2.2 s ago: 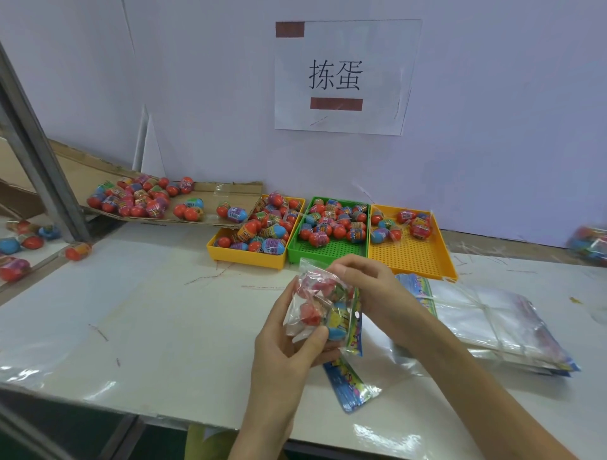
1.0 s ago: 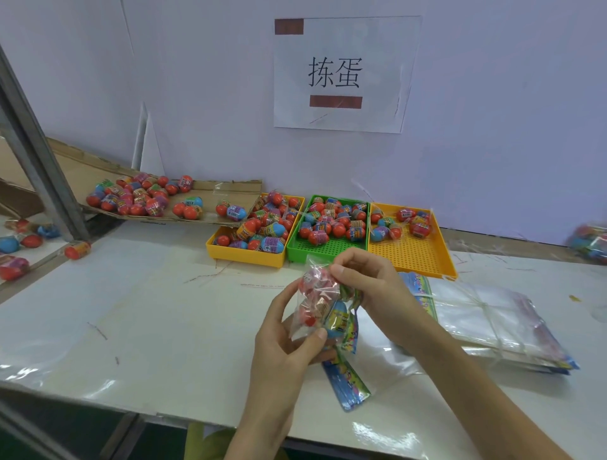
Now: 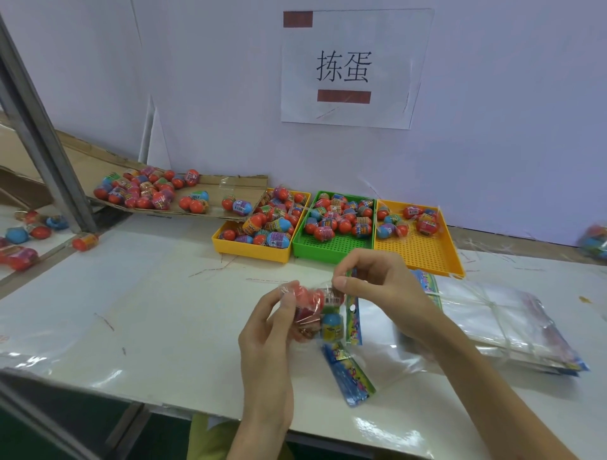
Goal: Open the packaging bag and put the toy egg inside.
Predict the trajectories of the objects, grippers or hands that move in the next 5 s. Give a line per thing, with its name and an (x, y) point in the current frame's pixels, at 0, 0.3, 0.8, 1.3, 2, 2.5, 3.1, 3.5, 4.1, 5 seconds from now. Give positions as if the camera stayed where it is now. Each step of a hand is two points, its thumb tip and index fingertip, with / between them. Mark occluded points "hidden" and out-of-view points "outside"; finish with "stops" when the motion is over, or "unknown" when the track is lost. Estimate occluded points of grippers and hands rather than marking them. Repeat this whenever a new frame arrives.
clear packaging bag of toy eggs: (322, 313) (318, 315) (314, 319) (313, 325) (320, 335) (317, 340) (332, 306) (338, 294) (331, 291) (325, 293)
left hand: (289, 296)/(295, 281) (280, 301)/(281, 285) (272, 304)/(274, 302) (274, 298)/(280, 299) (278, 299)/(287, 302) (275, 310)/(262, 303) (311, 294)/(291, 281) (323, 304)/(318, 317) (299, 300)/(303, 296) (291, 296)/(306, 280)
right hand: (333, 280)/(334, 283) (332, 284)/(333, 286) (327, 282)/(333, 287) (329, 287)/(317, 288) (307, 293)/(313, 300) (306, 296)/(309, 303) (333, 279)/(328, 255) (343, 267)/(344, 257) (341, 265)/(345, 260) (337, 274)/(339, 258)

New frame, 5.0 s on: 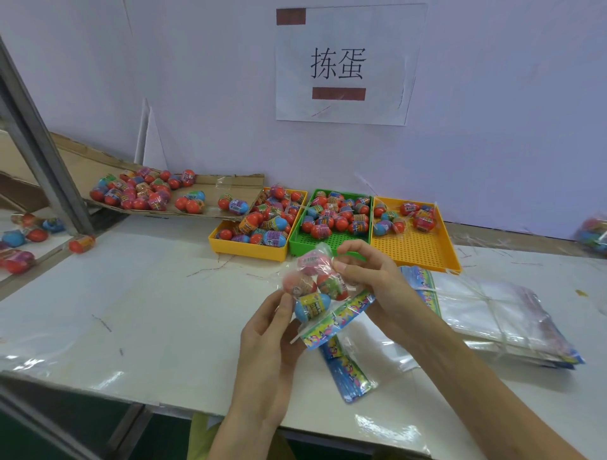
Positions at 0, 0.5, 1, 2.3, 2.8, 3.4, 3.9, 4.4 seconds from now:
clear packaging bag of toy eggs: (321, 290) (315, 296) (315, 297) (319, 309) (311, 308) (316, 306) (318, 256) (489, 179)
left hand: (286, 294)/(301, 278) (289, 297)/(294, 279) (284, 302)/(291, 285) (349, 325)/(325, 306) (338, 324)/(318, 304) (340, 320)/(324, 298) (301, 320)/(275, 272) (298, 333)/(311, 324)
right hand: (332, 271)/(334, 256) (321, 276)/(320, 262) (327, 271)/(322, 266) (323, 269)/(332, 280) (320, 275)/(323, 282) (331, 255)/(331, 286) (335, 263)/(339, 253) (520, 191)/(520, 187)

